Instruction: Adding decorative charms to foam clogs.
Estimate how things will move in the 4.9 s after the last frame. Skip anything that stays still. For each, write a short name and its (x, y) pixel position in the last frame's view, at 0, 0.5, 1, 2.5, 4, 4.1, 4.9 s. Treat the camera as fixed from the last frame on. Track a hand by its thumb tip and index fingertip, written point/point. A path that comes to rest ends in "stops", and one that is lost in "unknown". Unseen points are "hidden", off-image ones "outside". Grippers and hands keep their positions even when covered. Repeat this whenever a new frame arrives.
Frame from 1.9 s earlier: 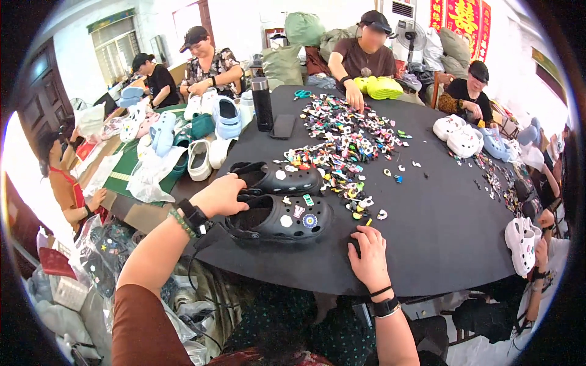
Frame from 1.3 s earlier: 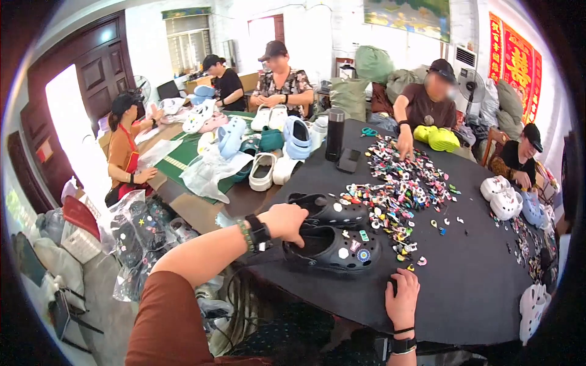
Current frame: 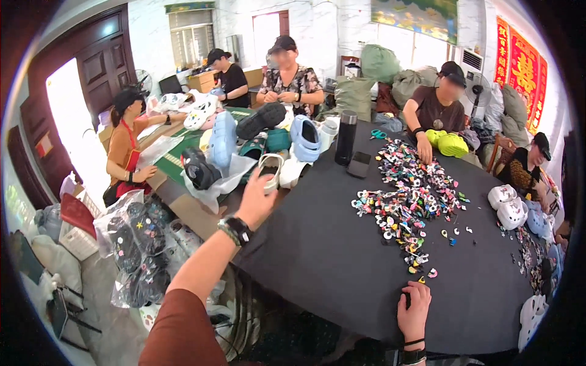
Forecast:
black foam clog with charms: (198, 167) (167, 191) (167, 191) (167, 187) hidden hidden hidden
left hand: (275, 192)/(273, 176) (286, 238)/(284, 226) (284, 239)/(282, 226) (163, 185)/(176, 186) (298, 239)/(297, 219) (299, 240)/(298, 221) (294, 248)/(292, 234)

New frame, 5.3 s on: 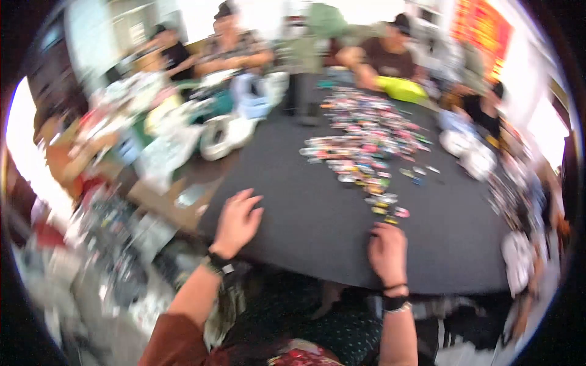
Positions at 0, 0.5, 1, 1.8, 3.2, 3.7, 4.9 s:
pair of black clogs with starfish and flower charms: (103, 234) (103, 234) (105, 224) (161, 153) (321, 226) (317, 244) (318, 239)
clear plastic shoe bag: (99, 231) (99, 231) (99, 223) (160, 143) (322, 223) (333, 241) (342, 240)
left hand: (257, 212)/(256, 198) (140, 248)/(119, 236) (118, 226)/(105, 219) (123, 148)/(123, 151) (289, 265)/(302, 277) (249, 238)/(258, 237) (243, 229)/(248, 227)
right hand: (377, 240)/(377, 232) (391, 237)/(390, 229) (391, 235)/(391, 229) (380, 241)/(380, 232) (394, 214)/(397, 212) (381, 272)/(373, 263) (366, 263)/(367, 255)

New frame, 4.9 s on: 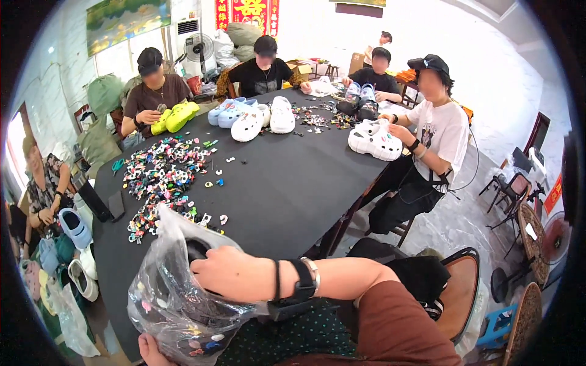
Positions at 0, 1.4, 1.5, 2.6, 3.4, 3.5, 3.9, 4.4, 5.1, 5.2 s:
pair of black clogs with starfish and flower charms: (183, 297) (183, 273) (183, 271) (192, 266) (181, 270) (199, 264) (199, 264) (191, 283) (153, 294) (151, 288)
clear plastic shoe bag: (183, 288) (126, 320) (125, 319) (131, 298) hidden (60, 328) hidden hidden hidden hidden
left hand: (146, 334)/(151, 329) (102, 360)/(96, 358) (101, 358)/(96, 356) (138, 326)/(125, 318) (66, 313)/(68, 318) (79, 311)/(77, 311) (169, 317)/(131, 305) (184, 317)/(140, 285) (119, 305)/(126, 279) (109, 291)/(120, 270)
right hand: (216, 287)/(210, 281) (215, 266)/(216, 256) (212, 266)/(216, 257) (243, 253)/(239, 239) (247, 247)/(246, 233) (250, 241)/(249, 224) (241, 238)/(238, 221) (228, 287)/(231, 255) (216, 354)/(185, 318) (204, 355)/(170, 320)

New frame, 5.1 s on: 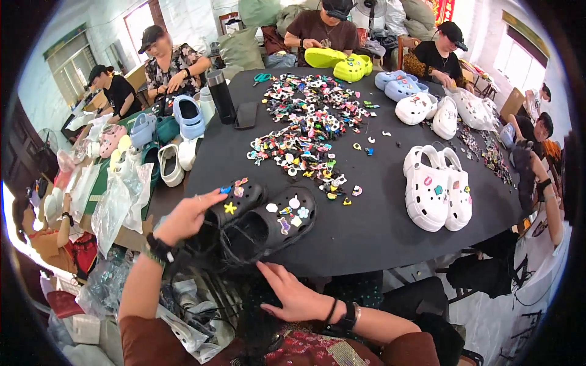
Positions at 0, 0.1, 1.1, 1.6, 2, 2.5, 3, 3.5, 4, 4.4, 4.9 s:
pair of black clogs with starfish and flower charms: (245, 222) (245, 213) (243, 203) (244, 203) (244, 203) (245, 205) (245, 202) (243, 202) stops
left hand: (200, 213)/(225, 195) (198, 195)/(223, 182) (268, 217)/(262, 221) (274, 221)/(282, 216) (272, 218)/(279, 212) (273, 223)/(281, 212) (266, 196)/(270, 211) (265, 200)/(268, 212) (265, 200)/(264, 212) stops
right hand: (264, 304)/(263, 260) (251, 297)/(246, 254) (289, 239)/(284, 213) (287, 232)/(286, 214) (284, 228)/(282, 222) (299, 189)/(300, 194) (325, 201)/(330, 180) (274, 243)/(271, 217) (270, 227)/(269, 216) (273, 215)/(271, 212) (270, 217)/(271, 213)

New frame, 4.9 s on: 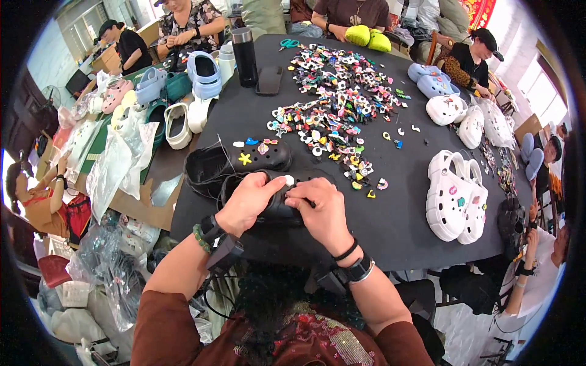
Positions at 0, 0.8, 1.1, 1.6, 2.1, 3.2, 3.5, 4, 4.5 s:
pair of black clogs with starfish and flower charms: (256, 178) (262, 180) (261, 179) (258, 178) (260, 181) (263, 191) (263, 193) stops
left hand: (285, 178)/(282, 189) (291, 189)/(298, 195) (290, 190)/(294, 194) (283, 181)/(282, 190) (230, 175)/(220, 170) (261, 161)/(255, 166) (262, 164)/(255, 167) (259, 166)/(260, 164) (259, 170)/(265, 163)
right hand: (291, 201)/(292, 197) (315, 209)/(319, 195) (313, 201)/(316, 195) (311, 212)/(317, 194) (304, 225)/(322, 185) (313, 197)/(313, 181) (300, 183)/(297, 156) (278, 175)/(278, 150) (265, 163)/(265, 155)

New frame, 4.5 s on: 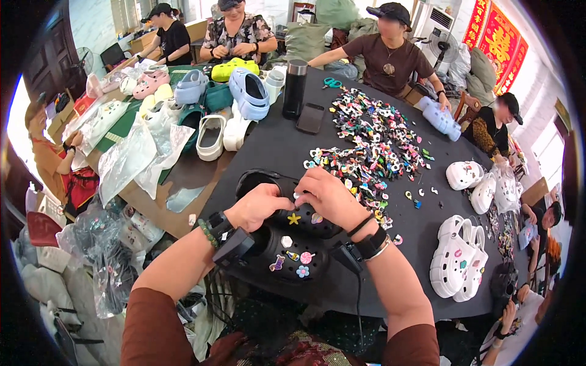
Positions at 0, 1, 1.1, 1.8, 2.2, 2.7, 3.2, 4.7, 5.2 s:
left hand: (292, 207)/(298, 201) (297, 201)/(298, 198) (296, 200)/(296, 198) (294, 201)/(285, 201) (296, 205)/(294, 205) (299, 203)/(298, 204) (299, 187)/(295, 198) (294, 185)/(292, 198) (288, 180)/(294, 192)
right hand: (300, 201)/(302, 194) (301, 188)/(303, 185) (301, 191)/(304, 187) (298, 201)/(307, 196) (299, 197)/(313, 196) (300, 194)/(312, 191) (298, 206)/(309, 191) (300, 208)/(312, 196) (302, 210)/(306, 201)

